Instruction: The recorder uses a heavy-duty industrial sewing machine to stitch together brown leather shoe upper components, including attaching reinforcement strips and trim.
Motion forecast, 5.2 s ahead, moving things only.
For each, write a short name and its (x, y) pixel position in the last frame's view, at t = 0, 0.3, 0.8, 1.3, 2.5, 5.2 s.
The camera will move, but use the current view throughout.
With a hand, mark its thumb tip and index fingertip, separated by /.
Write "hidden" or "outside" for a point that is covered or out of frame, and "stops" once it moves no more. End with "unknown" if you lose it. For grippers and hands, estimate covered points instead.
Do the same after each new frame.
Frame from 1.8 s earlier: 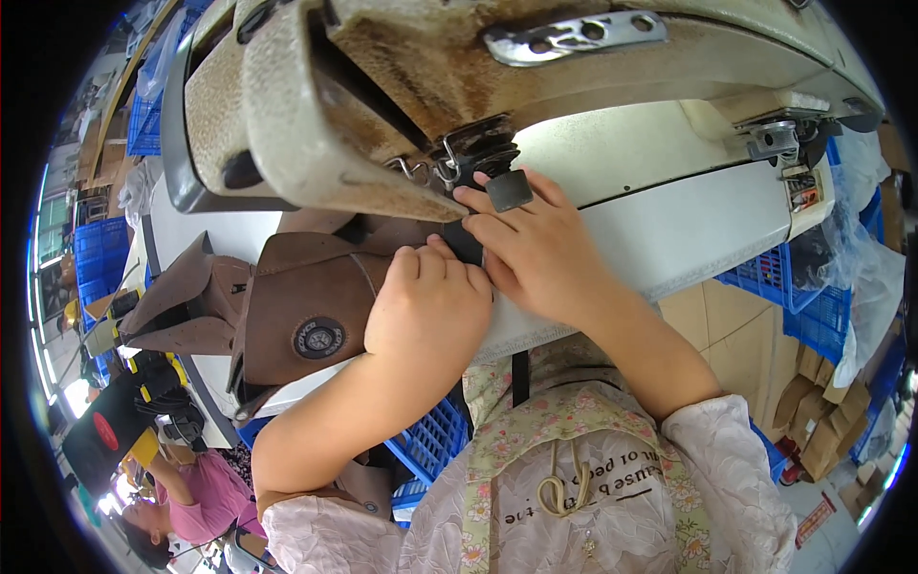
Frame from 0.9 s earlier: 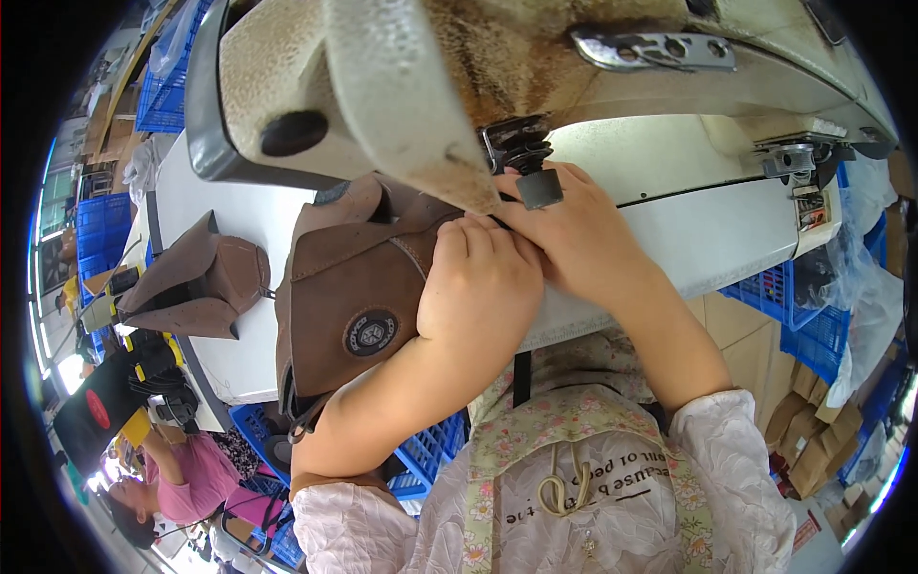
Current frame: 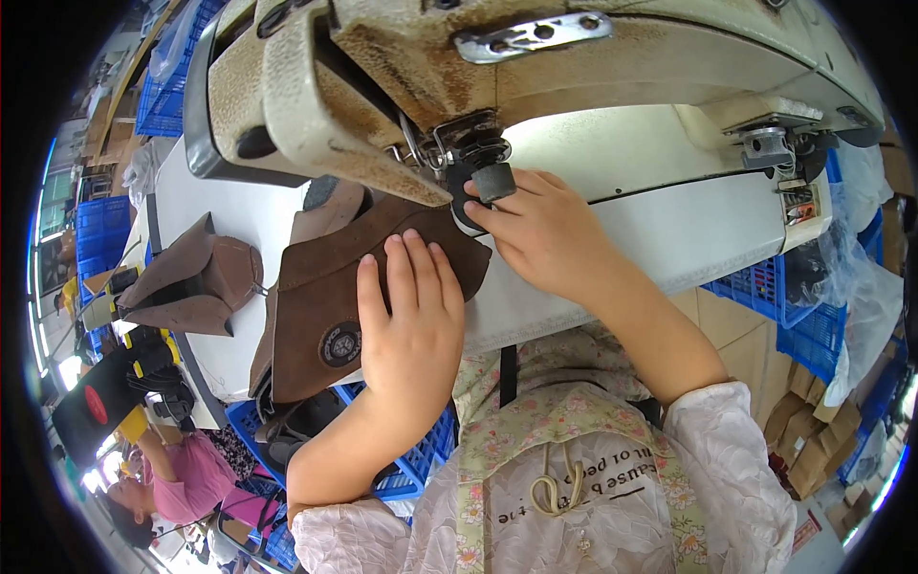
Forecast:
brown leather boot upper with round logo: (344, 287) (344, 284) (346, 286) (349, 281) (360, 252) (367, 250)
dark grey reinforcement strip: (463, 204) (463, 201) (470, 206) (473, 204) (461, 176) (471, 170)
left hand: (434, 304)/(428, 249) (434, 297)/(431, 251) (437, 297)/(433, 254) (440, 297)/(435, 256) (453, 260)/(447, 224) (468, 248)/(459, 240)
right hand: (493, 235)/(477, 209) (496, 237)/(474, 211) (515, 234)/(480, 223) (512, 245)/(481, 221) (530, 190)/(460, 181) (753, 244)/(749, 200)

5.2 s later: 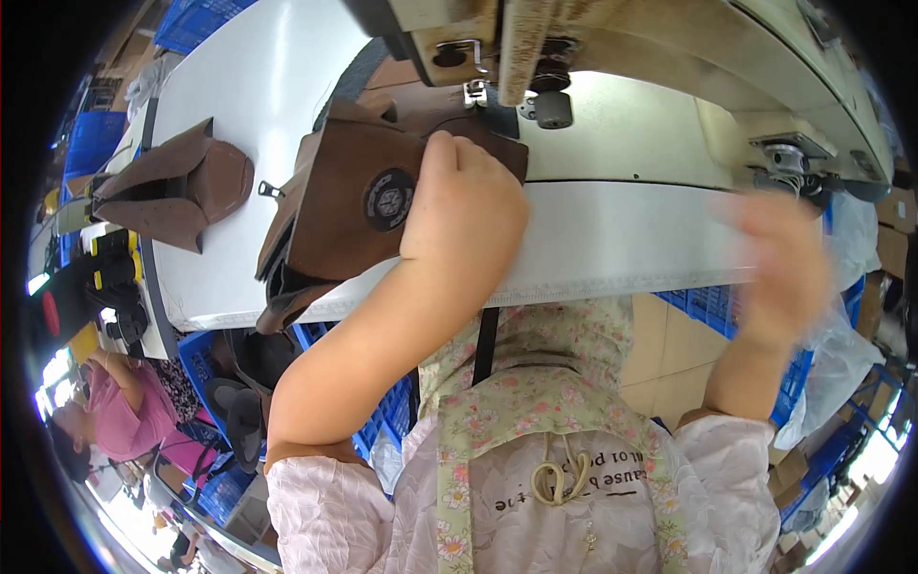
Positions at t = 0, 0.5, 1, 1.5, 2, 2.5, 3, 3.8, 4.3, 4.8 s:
brown leather boot upper with round logo: (373, 175) (370, 193) (375, 187) (373, 180) (371, 179) (384, 192) (378, 185) (381, 195) stops
dark grey reinforcement strip: (499, 121) (497, 128) (492, 124) (499, 121) (497, 120) (487, 125) (485, 125) (481, 124) (480, 127) (489, 126)
left hand: (478, 196)/(470, 186) (467, 209)/(469, 175) (475, 204)/(474, 172) (473, 204)/(471, 174) (470, 204)/(467, 170) (481, 217)/(479, 171) (484, 202)/(483, 174) (491, 210)/(489, 181) stops
right hand: (768, 232)/(769, 193) (530, 151)/(510, 127) (530, 160)/(509, 128) (533, 151)/(509, 125) (535, 147)/(508, 126) (550, 138)/(516, 137) (545, 148)/(508, 140) (547, 154)/(513, 140) stops

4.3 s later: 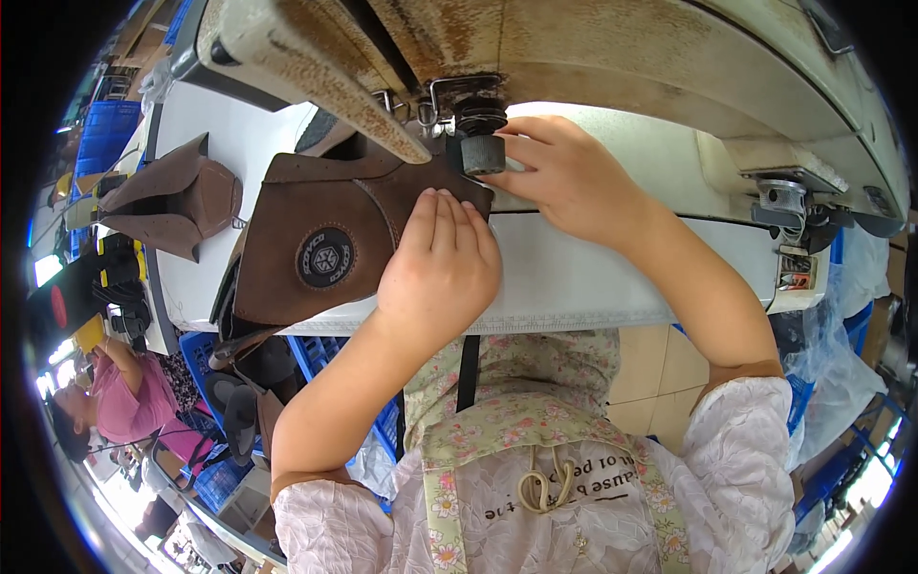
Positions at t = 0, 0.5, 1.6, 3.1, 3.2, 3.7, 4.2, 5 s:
brown leather boot upper with round logo: (353, 224) (358, 224) (356, 203) (351, 181) (348, 180) (345, 174) (341, 168) (336, 149)
dark grey reinforcement strip: (453, 155) (464, 153) hidden hidden hidden hidden hidden (473, 125)
left hand: (464, 240)/(460, 210) (468, 242)/(464, 209) (465, 227)/(466, 197) (465, 214)/(459, 173) (464, 213)/(457, 171) (457, 204)/(451, 184) (453, 201)/(449, 172) (448, 207)/(447, 180)
right hand: (524, 183)/(486, 173) (530, 183)/(489, 171) (533, 165)/(501, 150) (527, 163)/(491, 140) (526, 163)/(490, 141) (533, 150)/(491, 144) (526, 152)/(485, 146) (521, 153)/(522, 151)

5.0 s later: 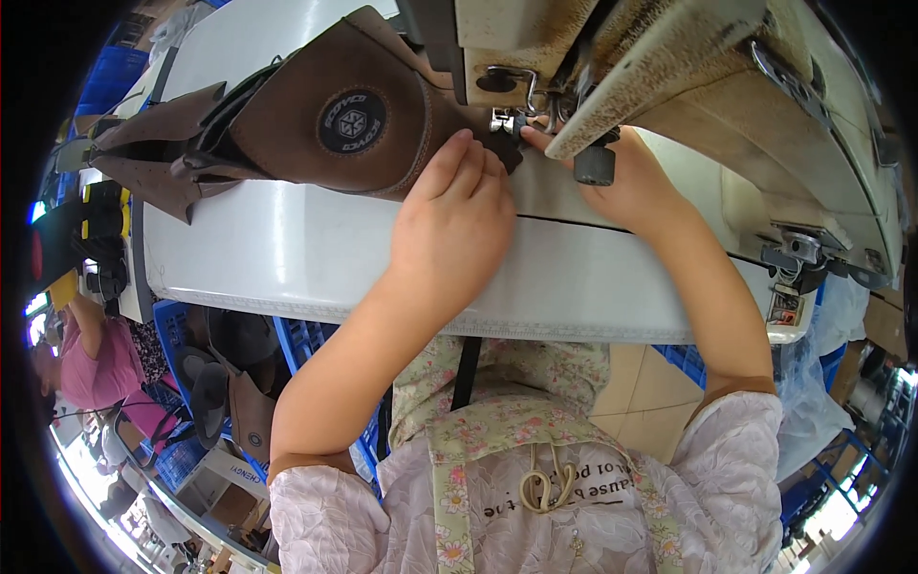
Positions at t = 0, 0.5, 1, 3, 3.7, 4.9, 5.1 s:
brown leather boot upper with round logo: (376, 121) (375, 106) (370, 88) (354, 76) (359, 69) (356, 80) (357, 90)
dark grey reinforcement strip: (518, 125) (521, 124) (528, 120) (524, 127) (535, 117) stops
left hand: (485, 203)/(486, 175) (476, 198)/(490, 175) (473, 187)/(488, 161) (445, 182)/(487, 143) (432, 180)/(466, 144) (450, 189)/(471, 158) (459, 193)/(474, 165)
right hand: (561, 161)/(562, 160) (560, 164)/(568, 171) (563, 163)/(528, 142) (553, 138)/(544, 121) (538, 149)/(542, 145) (561, 164)/(517, 135) (562, 164)/(523, 137)

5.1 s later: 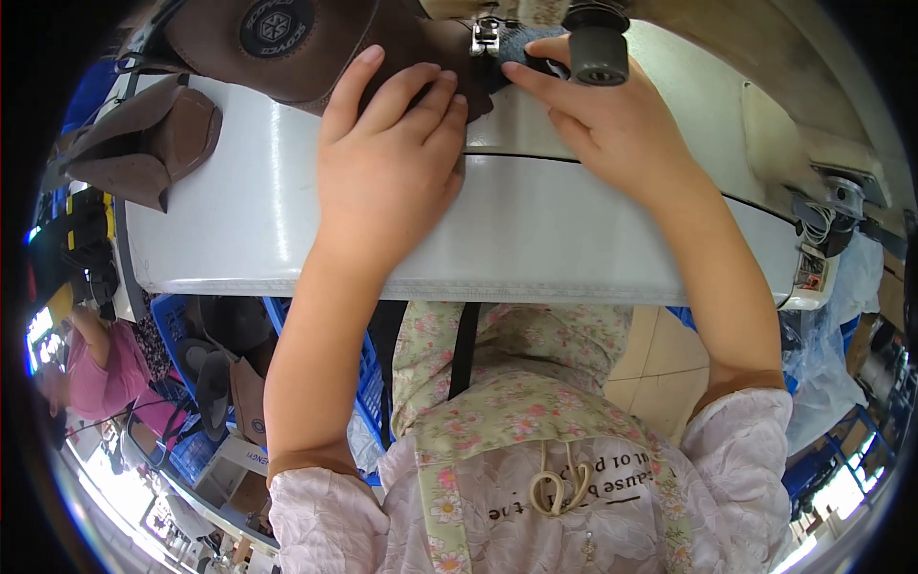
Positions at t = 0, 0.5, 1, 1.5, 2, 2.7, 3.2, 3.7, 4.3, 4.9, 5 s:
brown leather boot upper with round logo: (313, 40) (319, 49) (327, 47) (339, 42) (335, 38) (332, 38) (318, 46) (319, 44) (328, 44) (335, 43) (339, 43)
dark grey reinforcement strip: (528, 49) (527, 51) (528, 54) (529, 54) (526, 53) (516, 53) (532, 62) (527, 61) (502, 73) (512, 53) (515, 52)
left hand: (440, 141)/(454, 107) (440, 151)/(464, 106) (445, 150)/(468, 108) (448, 154)/(471, 109) (449, 143)/(469, 102) (468, 123)/(470, 113) (444, 148)/(467, 107) (452, 145)/(467, 112) (456, 150)/(485, 98) (475, 127)/(485, 102) (467, 143)/(491, 96)
right hand: (560, 103)/(511, 72) (569, 102)/(513, 73) (568, 103)/(515, 74) (566, 102)/(517, 75) (563, 104)/(513, 71) (556, 98)/(515, 75) (548, 103)/(526, 82) (550, 101)/(527, 79) (552, 102)/(536, 78) (547, 100)/(549, 84) (548, 100)/(549, 83)

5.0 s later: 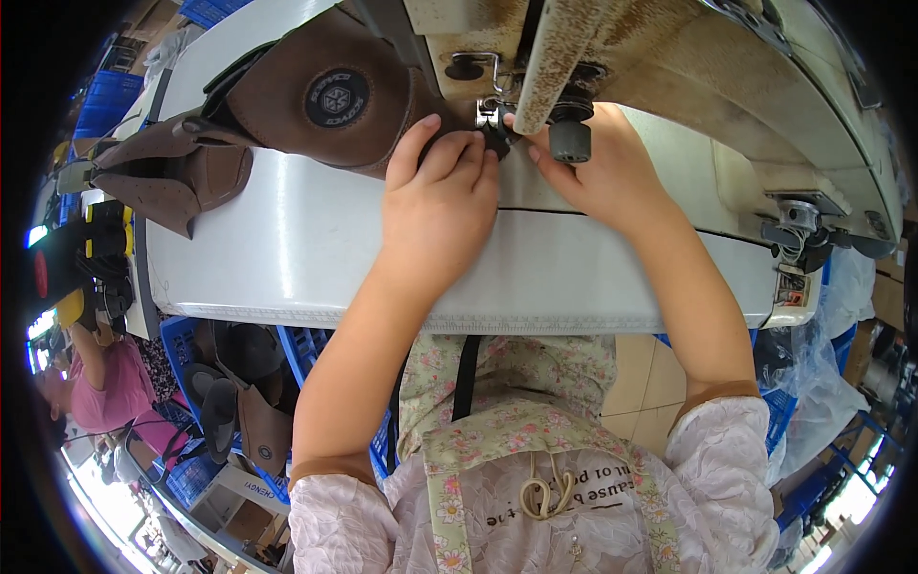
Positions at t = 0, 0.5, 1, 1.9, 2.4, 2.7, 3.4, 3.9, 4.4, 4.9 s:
brown leather boot upper with round logo: (361, 103) (360, 101) (356, 77) (369, 66) (367, 66) (354, 69) (377, 59) (369, 63) (376, 61) (377, 61)
dark grey reinforcement strip: (509, 115) (510, 113) (511, 117) (512, 124) (508, 126) (500, 136) (508, 128) (505, 129) (507, 131) hidden
left hand: (469, 197)/(490, 156) (467, 191)/(488, 155) (444, 172)/(444, 146) (418, 169)/(437, 138) (419, 174)/(437, 141) (417, 178)/(437, 144) (431, 170)/(442, 145) (432, 173)/(445, 143) (443, 164)/(450, 141) (452, 159)/(456, 141)
right hand: (538, 157)/(538, 142) (541, 159)/(543, 145) (541, 156)/(510, 132) (544, 178)/(547, 174) (542, 180)/(549, 176) (542, 179)/(499, 151) (541, 170)/(504, 140) (530, 174)/(507, 140) (538, 170)/(520, 143) (544, 175)/(532, 146)

